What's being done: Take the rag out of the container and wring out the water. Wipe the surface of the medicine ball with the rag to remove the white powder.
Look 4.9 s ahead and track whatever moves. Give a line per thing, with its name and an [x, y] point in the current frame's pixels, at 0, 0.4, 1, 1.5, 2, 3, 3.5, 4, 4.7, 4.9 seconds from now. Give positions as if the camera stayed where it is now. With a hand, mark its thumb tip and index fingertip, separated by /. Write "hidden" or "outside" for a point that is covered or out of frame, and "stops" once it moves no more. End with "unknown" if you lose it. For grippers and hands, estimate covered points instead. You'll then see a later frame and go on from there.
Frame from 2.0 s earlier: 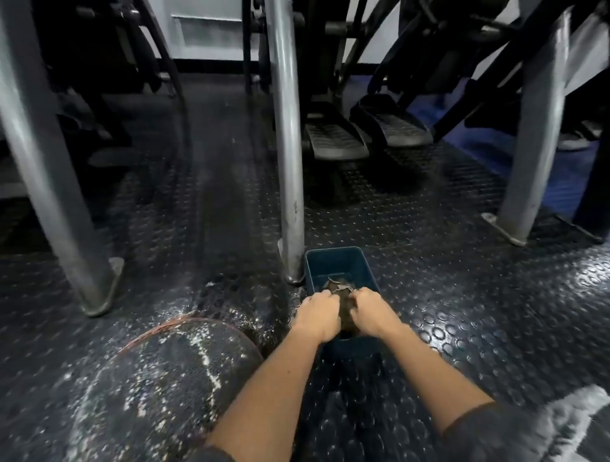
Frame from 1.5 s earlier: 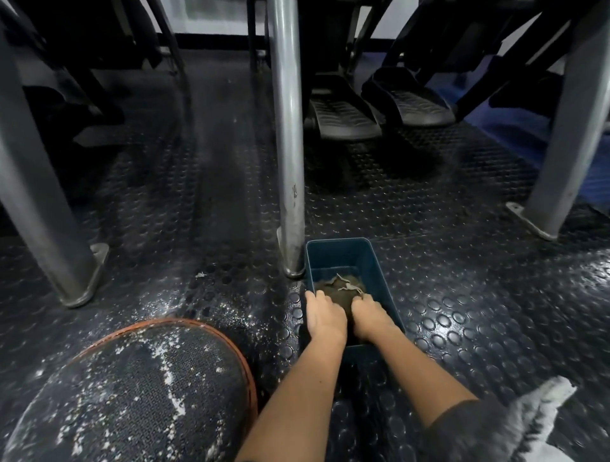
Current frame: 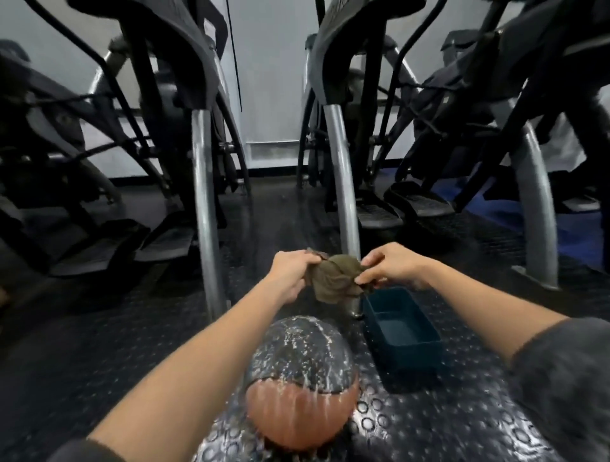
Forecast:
olive green rag: [335, 278] [342, 318] [312, 331] [308, 342] [345, 330] [331, 343] [328, 346] [337, 357] [348, 360] [323, 361]
left hand: [321, 265]/[324, 259] [317, 295]/[315, 277] [285, 313]/[279, 276] [302, 325]/[310, 303] [284, 349]/[284, 326] [305, 378]/[291, 326] [310, 385]/[295, 331] stops
right hand: [357, 285]/[362, 276] [373, 328]/[383, 309] [338, 339]/[350, 306] [290, 370]/[314, 303] [335, 338]/[347, 312] [335, 342]/[330, 329] [343, 341]/[326, 330] [349, 359]/[333, 349] [362, 357]/[344, 342] [344, 358]/[319, 345]

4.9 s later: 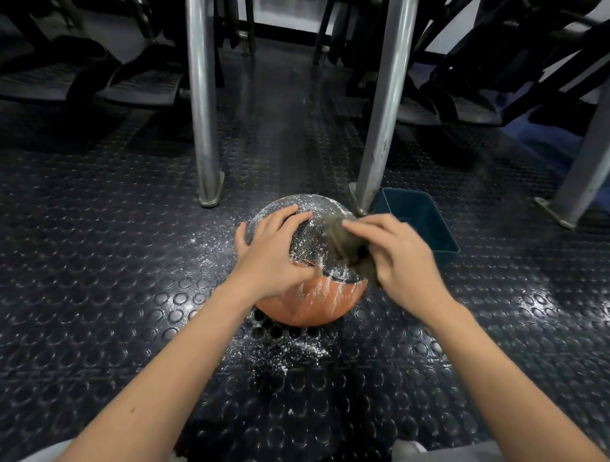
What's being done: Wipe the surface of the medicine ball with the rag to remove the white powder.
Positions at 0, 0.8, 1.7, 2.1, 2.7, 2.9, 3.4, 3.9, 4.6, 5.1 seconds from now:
olive green rag: [347, 244] [345, 243] [358, 227] [338, 239] [369, 237] [364, 266] [374, 263] [365, 240] [369, 232] [374, 255]
right hand: [373, 245]/[347, 225] [374, 258]/[346, 238] [386, 236]/[361, 210] [369, 253]/[342, 229] [391, 245]/[376, 212] [387, 277]/[361, 260] [391, 278]/[377, 257] [380, 257]/[367, 225] [392, 244]/[378, 216] [389, 267]/[376, 241]

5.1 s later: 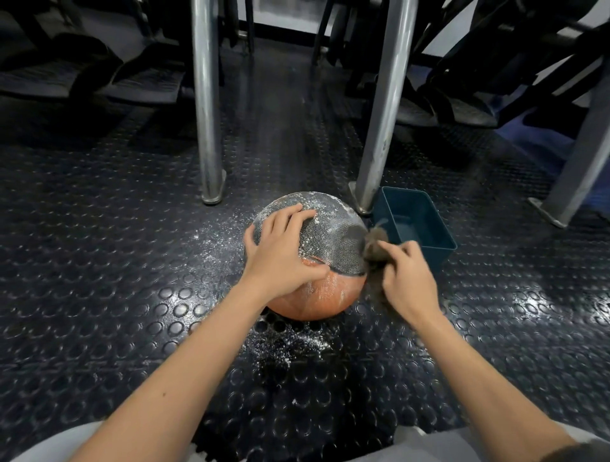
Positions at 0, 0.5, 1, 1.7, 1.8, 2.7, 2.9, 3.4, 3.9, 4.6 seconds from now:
olive green rag: [376, 250] [382, 225] [389, 242] [383, 223] [362, 250] [364, 229] [386, 247] [358, 233] [390, 254] [379, 236]
orange and black medicine ball: [310, 256] [312, 262] [313, 272] stops
left hand: [329, 264]/[316, 206] [331, 282]/[318, 219] [339, 275]/[314, 215] [335, 275]/[311, 216] [336, 276]/[312, 216] [336, 276]/[311, 216] [338, 276]/[312, 217] [337, 277]/[313, 217] [336, 284]/[311, 222] [336, 288]/[310, 225]
right hand: [390, 261]/[378, 236] [395, 233]/[387, 195] [396, 230]/[395, 200] [405, 231]/[389, 207] [386, 251]/[367, 232] [388, 244]/[367, 216] [410, 249]/[396, 225] [386, 252]/[364, 223] [414, 254]/[397, 232] [404, 233]/[381, 217]

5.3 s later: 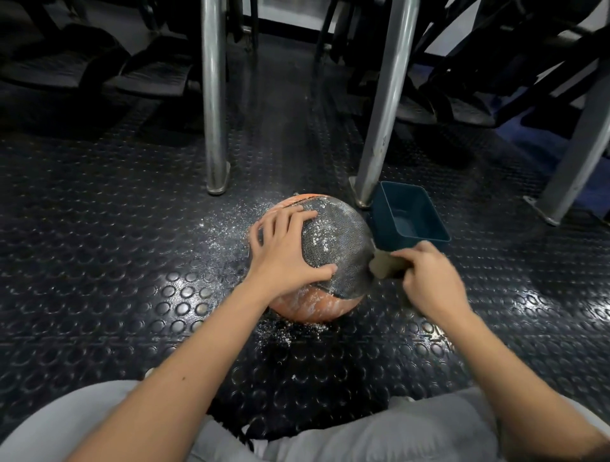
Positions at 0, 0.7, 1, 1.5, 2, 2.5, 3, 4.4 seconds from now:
olive green rag: [387, 265] [347, 242] [343, 232] [384, 239] [369, 239] [366, 262] [370, 224] [385, 220]
orange and black medicine ball: [312, 258] [312, 255] [313, 256] [315, 255] [311, 252] [299, 242] [299, 242] [316, 261]
left hand: [338, 263]/[314, 206] [336, 258]/[315, 203] [335, 259]/[315, 203] [336, 258]/[313, 202] [324, 269]/[309, 199] [301, 241]/[277, 191] [310, 241]/[283, 190] [337, 265]/[318, 210]
right hand: [412, 267]/[390, 248] [370, 251]/[353, 233] [367, 246]/[350, 225] [406, 236]/[393, 219] [379, 238]/[371, 217] [379, 260]/[374, 244] [385, 225]/[384, 207] [402, 223]/[381, 204]

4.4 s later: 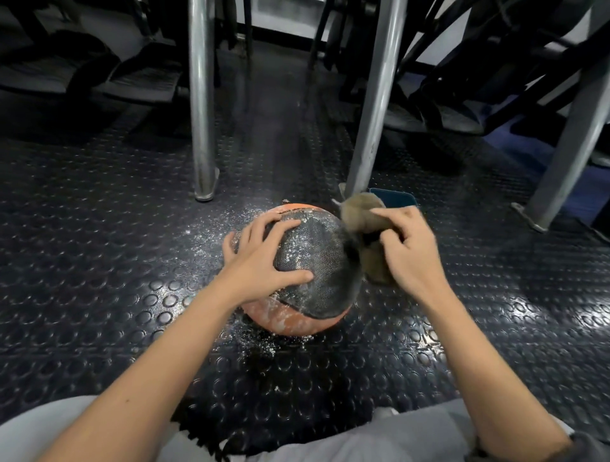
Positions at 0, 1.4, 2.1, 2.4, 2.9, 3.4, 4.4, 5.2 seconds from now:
olive green rag: [367, 229] [362, 247] [361, 244] [368, 250] [334, 248] [367, 255] [326, 259] [317, 262]
orange and black medicine ball: [297, 270] [293, 271] [298, 274] [297, 276] [296, 275] [295, 275] [283, 269] [277, 265]
left hand: [318, 275]/[300, 218] [317, 283]/[309, 217] [328, 291]/[324, 223] [328, 294]/[322, 224] [327, 294]/[319, 222] [325, 292]/[315, 220] [302, 277]/[285, 213] [294, 269]/[270, 210]
right hand: [384, 232]/[363, 212] [378, 240]/[362, 222] [380, 237]/[364, 220] [387, 241]/[370, 227] [352, 242]/[333, 228] [379, 249]/[366, 235] [339, 257]/[324, 233] [328, 254]/[321, 233]

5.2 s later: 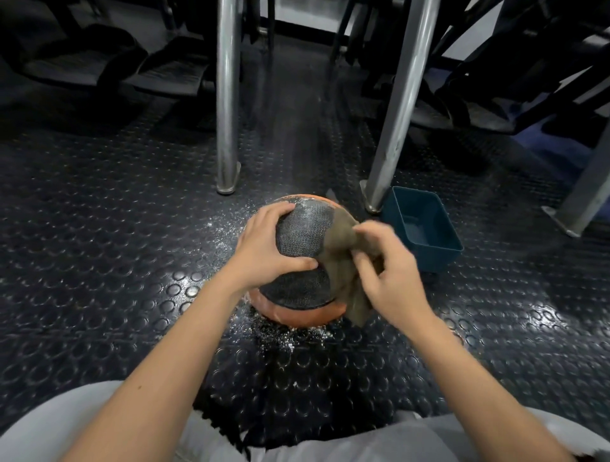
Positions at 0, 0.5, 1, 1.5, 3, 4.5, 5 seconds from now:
olive green rag: [345, 259] [350, 268] [387, 277] [356, 267] [353, 268] [354, 267] [395, 266]
orange and black medicine ball: [302, 261] [304, 262] [306, 262] [305, 262] [307, 263] [307, 259] [329, 269]
left hand: [320, 266]/[296, 205] [325, 269]/[300, 207] [319, 266]/[298, 207] [325, 269]/[302, 207] [329, 267]/[302, 205] [324, 258]/[300, 200] [346, 293]/[342, 211]
right hand: [356, 252]/[350, 230] [358, 268]/[344, 251] [393, 262]/[381, 247] [362, 260]/[350, 243] [355, 284]/[346, 264] [369, 263]/[358, 238] [392, 243]/[383, 233]

